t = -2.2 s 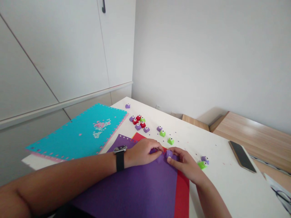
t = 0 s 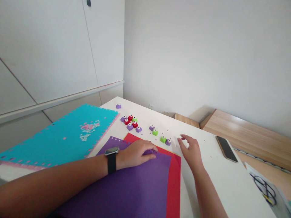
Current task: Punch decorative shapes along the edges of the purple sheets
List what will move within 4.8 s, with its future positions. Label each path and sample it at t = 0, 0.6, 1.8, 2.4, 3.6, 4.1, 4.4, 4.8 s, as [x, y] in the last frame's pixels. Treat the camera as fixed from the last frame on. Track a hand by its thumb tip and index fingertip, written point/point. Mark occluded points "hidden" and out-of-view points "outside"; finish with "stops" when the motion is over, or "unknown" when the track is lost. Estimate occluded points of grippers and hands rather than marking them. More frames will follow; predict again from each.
small green craft punch: hidden [192, 160] [170, 145] [169, 146] [170, 147] [175, 143] [173, 144] [172, 146]
right hand: [179, 140]/[180, 137] [197, 163]/[190, 157] [173, 146]/[171, 141] [173, 147]/[170, 142] [171, 143]/[171, 145] [177, 142]/[175, 139] [176, 143]/[173, 140] [172, 150]/[172, 144]

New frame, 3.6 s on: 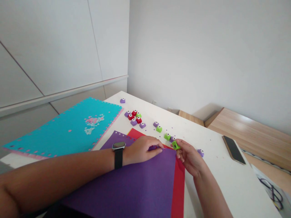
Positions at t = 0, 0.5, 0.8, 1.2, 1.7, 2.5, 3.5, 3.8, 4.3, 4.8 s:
small green craft punch: [176, 145] [180, 141] [179, 142] [177, 144] [178, 146] [175, 148] stops
right hand: [177, 141]/[176, 143] [183, 141]/[180, 137] [181, 142]/[178, 137] [178, 148]/[177, 142] [179, 151]/[178, 144] [176, 151]/[175, 145] [175, 154]/[175, 145] [174, 155]/[174, 145] [176, 154]/[175, 143] [177, 156]/[175, 145]

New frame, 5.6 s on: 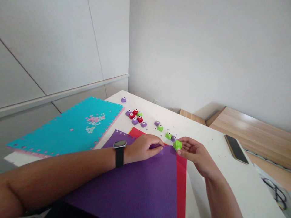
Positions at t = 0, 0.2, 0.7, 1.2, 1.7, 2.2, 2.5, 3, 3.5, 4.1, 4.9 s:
small green craft punch: [177, 145] [178, 145] [178, 147] [182, 144] [184, 147] [181, 148] [180, 149] [179, 148] [178, 148] [178, 150] [179, 146]
right hand: [178, 153]/[178, 142] [179, 152]/[180, 142] [178, 154]/[176, 143] [182, 149]/[181, 140] [186, 153]/[182, 143] [181, 155]/[178, 144] [181, 154]/[179, 145] [181, 153]/[177, 143] [178, 153]/[176, 143] [177, 156]/[175, 146] [182, 147]/[178, 141]

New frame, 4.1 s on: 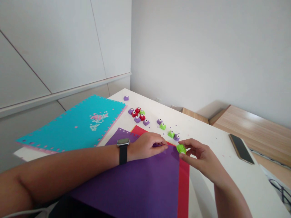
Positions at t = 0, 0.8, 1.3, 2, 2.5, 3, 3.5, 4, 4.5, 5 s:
small green craft punch: [181, 149] [183, 145] [179, 141] [173, 148] [174, 149] [173, 148] [175, 146] [183, 137] [188, 137] [182, 137]
right hand: [180, 154]/[179, 144] [185, 145]/[181, 139] [178, 146]/[179, 137] [172, 154]/[171, 144] [175, 157]/[173, 147] [172, 154]/[169, 147] [171, 150]/[170, 146] [185, 138]/[182, 132] [184, 138]/[186, 136] [202, 148]/[202, 143]

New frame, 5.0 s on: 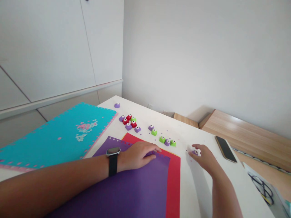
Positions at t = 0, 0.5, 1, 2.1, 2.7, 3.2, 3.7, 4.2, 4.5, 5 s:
small purple craft punch: [197, 152] [177, 146] [172, 148] [172, 148] [171, 151] [172, 152] [172, 152] [173, 152] [172, 152] [170, 152]
right hand: [192, 151]/[191, 147] [175, 150]/[175, 143] [171, 153]/[173, 146] [171, 153]/[171, 144] [171, 158]/[168, 146] [172, 158]/[170, 147] [173, 158]/[170, 147] [174, 158]/[171, 147] [173, 159]/[169, 147] [171, 160]/[169, 147]

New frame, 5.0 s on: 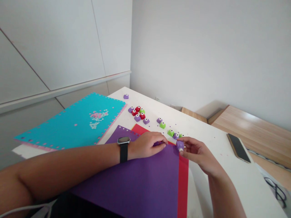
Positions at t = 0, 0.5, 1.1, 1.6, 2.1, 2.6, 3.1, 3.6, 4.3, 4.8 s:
small purple craft punch: [180, 146] [180, 147] [178, 148] [176, 149] [174, 150] [171, 152] [175, 147] [177, 147] [176, 146] [175, 147]
right hand: [181, 153]/[178, 141] [181, 154]/[177, 142] [179, 154]/[177, 143] [177, 152]/[175, 145] [176, 157]/[174, 141] [172, 156]/[173, 143] [173, 152]/[173, 144] [176, 153]/[174, 143] [175, 153]/[173, 142] [173, 154]/[172, 145]

